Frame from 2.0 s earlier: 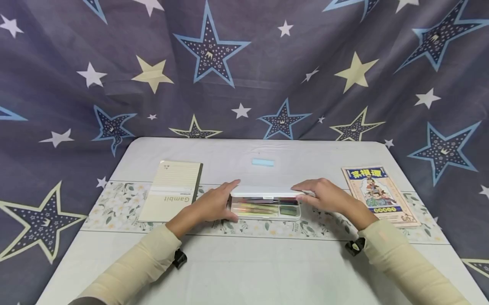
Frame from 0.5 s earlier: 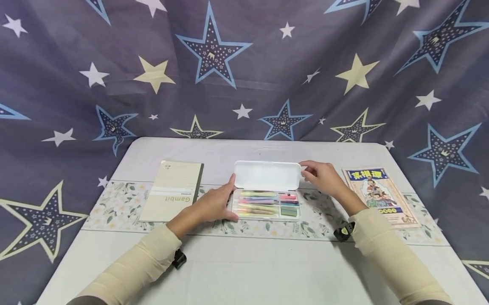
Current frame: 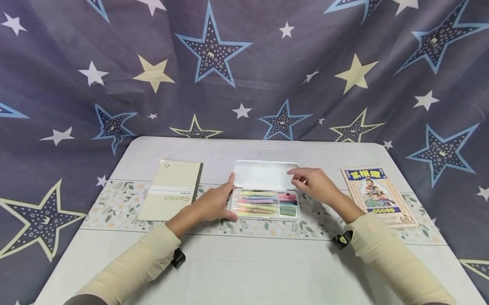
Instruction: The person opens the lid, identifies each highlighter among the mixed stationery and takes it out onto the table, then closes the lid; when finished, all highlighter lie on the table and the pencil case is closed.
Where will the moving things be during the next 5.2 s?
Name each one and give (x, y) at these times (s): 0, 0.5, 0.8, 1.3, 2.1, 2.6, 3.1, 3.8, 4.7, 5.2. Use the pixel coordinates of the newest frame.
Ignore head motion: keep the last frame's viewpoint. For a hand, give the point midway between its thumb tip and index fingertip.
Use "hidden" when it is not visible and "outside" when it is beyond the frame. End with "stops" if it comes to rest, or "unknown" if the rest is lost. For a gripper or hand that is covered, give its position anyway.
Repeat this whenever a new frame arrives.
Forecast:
pale yellow highlighter: (258, 193) (258, 193) (258, 193) (257, 193) (268, 189) (286, 185) (304, 182) (324, 186) stops
right hand: (284, 177) (268, 189) (265, 193) (264, 193) (278, 188) (295, 185) (313, 183) (332, 186) stops

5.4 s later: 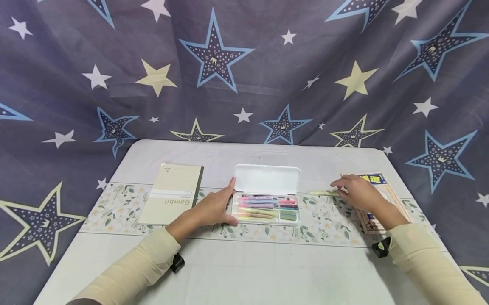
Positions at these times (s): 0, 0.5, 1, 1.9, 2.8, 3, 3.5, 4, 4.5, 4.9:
lilac highlighter: (259, 201) (259, 201) (259, 201) (260, 201) (267, 198) (272, 198) (289, 195) (307, 195) (318, 196) (324, 196)
right hand: (328, 189) (298, 190) (270, 200) (262, 206) (275, 199) (281, 198) (296, 195) (314, 195) (324, 198) (331, 197)

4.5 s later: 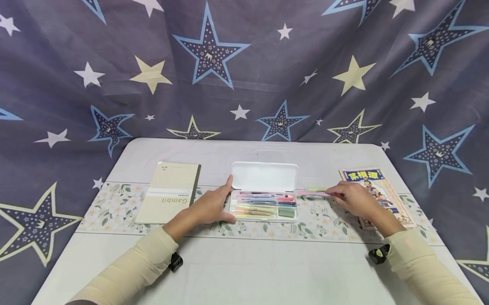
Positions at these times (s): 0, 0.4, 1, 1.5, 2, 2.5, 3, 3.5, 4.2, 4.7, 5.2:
light blue highlighter: (260, 199) (260, 199) (260, 199) (260, 199) (260, 199) (260, 199) (260, 199) (260, 199) (259, 200) (261, 200) (270, 197)
right hand: (322, 195) (329, 194) (332, 194) (333, 193) (326, 187) (302, 186) (280, 189) (269, 196) (265, 199) (267, 198) (279, 196)

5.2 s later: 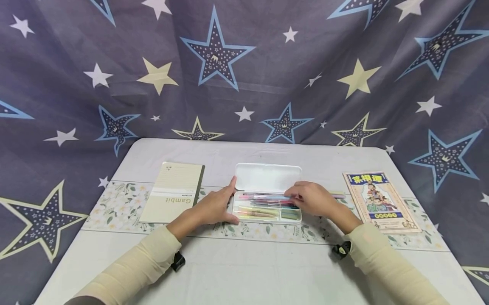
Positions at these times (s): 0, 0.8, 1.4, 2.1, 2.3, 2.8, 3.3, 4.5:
light blue highlighter: (274, 198) (305, 190) (323, 189) (326, 188) stops
right hand: (282, 198) (313, 191) (331, 190) (333, 189) (332, 189) (332, 189) (329, 188) (281, 192)

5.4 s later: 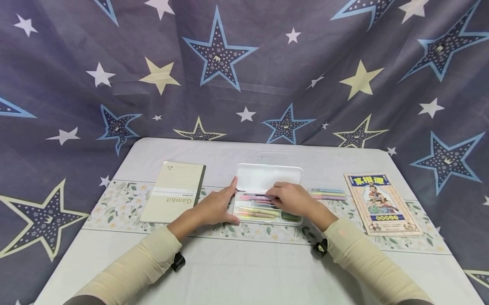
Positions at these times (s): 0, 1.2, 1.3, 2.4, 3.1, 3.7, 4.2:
pink highlighter: (260, 198) (268, 196) (272, 196) (317, 182) (327, 185) stops
right hand: (263, 199) (276, 198) (281, 196) (323, 184) (334, 186) stops

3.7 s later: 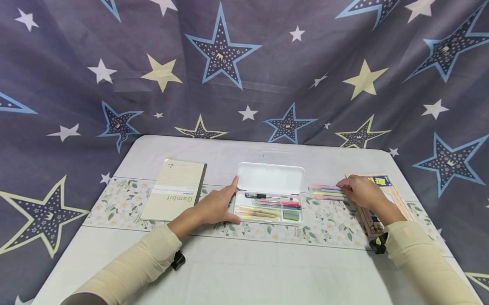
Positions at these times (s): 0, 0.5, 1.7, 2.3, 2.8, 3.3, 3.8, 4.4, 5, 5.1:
yellow highlighter: (258, 209) (258, 209) (258, 209) (258, 209) (258, 209) (258, 209) (259, 209) (269, 205) (288, 202) (291, 203)
right hand: (333, 187) (333, 188) (300, 196) (274, 204) (266, 210) (266, 213) (266, 212) (277, 207) (296, 204) (299, 205)

